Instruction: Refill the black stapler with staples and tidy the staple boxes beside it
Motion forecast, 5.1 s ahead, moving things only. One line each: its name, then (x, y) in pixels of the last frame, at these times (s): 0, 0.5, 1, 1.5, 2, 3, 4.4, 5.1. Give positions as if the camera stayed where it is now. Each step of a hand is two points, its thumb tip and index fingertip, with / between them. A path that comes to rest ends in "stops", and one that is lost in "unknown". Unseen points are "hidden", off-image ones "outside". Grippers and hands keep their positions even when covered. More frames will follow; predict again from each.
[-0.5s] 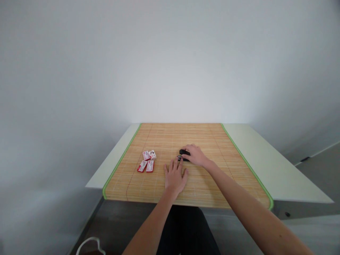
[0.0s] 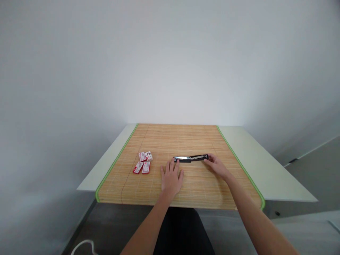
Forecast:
red and white staple box: (138, 167) (138, 167) (138, 168) (182, 175) (185, 175) (190, 177) (187, 176) (187, 176)
left hand: (183, 171)/(181, 160) (181, 175)/(179, 161) (139, 173)/(132, 168) (177, 179)/(179, 171) (182, 180)/(181, 172) (179, 182)/(177, 174) stops
right hand: (205, 158)/(204, 155) (210, 172)/(219, 162) (207, 173)/(214, 162) (205, 175)/(204, 169) (196, 182)/(193, 177) (199, 182)/(197, 174) (193, 171)/(192, 173) (196, 173)/(195, 172)

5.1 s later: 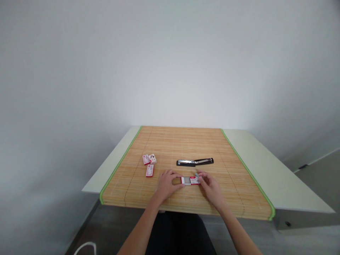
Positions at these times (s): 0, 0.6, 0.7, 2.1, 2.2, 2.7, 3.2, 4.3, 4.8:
black stapler: (195, 162) (195, 162) (195, 162) (198, 171) (198, 172) (197, 173) (199, 172) (200, 169) (199, 172)
red and white staple box: (191, 181) (190, 181) (189, 181) (188, 182) (188, 182) (188, 182) (188, 182) (188, 182) (184, 179)
silver strip of staples: (197, 176) (190, 175) (192, 175) (186, 171) (186, 171) hidden hidden hidden hidden
left hand: (185, 186)/(183, 177) (189, 185)/(187, 177) (187, 180)/(185, 173) (185, 176)/(184, 170) (185, 176)/(183, 170) (185, 176)/(183, 169) (184, 176)/(183, 169) (180, 174)/(183, 168) (187, 183)/(187, 172)
right hand: (201, 178)/(199, 176) (194, 179)/(193, 177) (195, 179)/(195, 177) (190, 171)/(188, 171) (190, 172)/(188, 171) (192, 177)/(188, 172) (215, 177)/(212, 168) (202, 175)/(203, 169) (201, 174)/(204, 165)

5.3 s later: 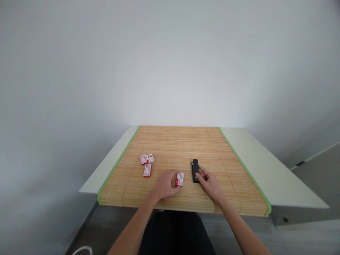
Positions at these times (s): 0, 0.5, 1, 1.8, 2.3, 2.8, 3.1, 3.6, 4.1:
red and white staple box: (180, 179) (186, 180) stops
left hand: (180, 186)/(181, 172) (186, 188)/(185, 174) (188, 189)/(188, 175) (192, 191)/(187, 169) (168, 186)/(168, 173) (190, 190)/(186, 176) (191, 190)/(186, 177) (191, 190)/(188, 175) (191, 191)/(189, 175)
right hand: (198, 174)/(198, 167) (195, 177)/(194, 175) (195, 178)/(195, 176) (196, 176)/(198, 173) unknown

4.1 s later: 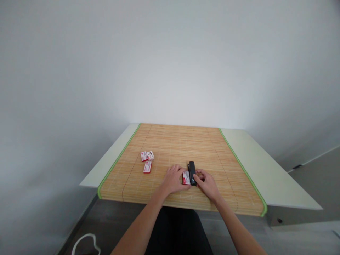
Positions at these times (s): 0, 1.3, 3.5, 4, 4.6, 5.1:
red and white staple box: (148, 167) (149, 169) (187, 177) hidden hidden hidden
red and white staple box: (144, 156) (144, 156) (167, 161) (186, 176) stops
left hand: (190, 188)/(188, 172) (150, 174)/(150, 163) (165, 167)/(163, 155) (186, 185)/(187, 169) (189, 186)/(189, 169) (158, 163)/(154, 153)

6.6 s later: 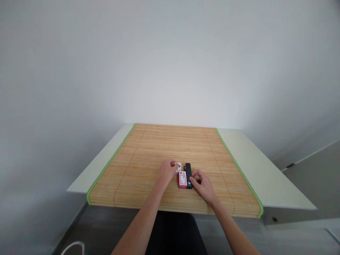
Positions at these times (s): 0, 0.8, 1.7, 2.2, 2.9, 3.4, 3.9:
black stapler: (189, 175) (189, 175) (202, 174) (220, 172) stops
red and white staple box: (182, 179) (184, 179) (196, 177) (205, 176) (217, 174) (216, 174) hidden
small white box with dark print: (178, 167) (182, 167) (193, 166) (201, 165) (212, 163) (211, 163) hidden
left hand: (177, 164)/(176, 162) (180, 169)/(178, 164) (195, 176)/(193, 166) unknown
right hand: (191, 177)/(193, 178) (189, 186)/(195, 172) (199, 187)/(201, 171) (219, 184)/(219, 171) stops

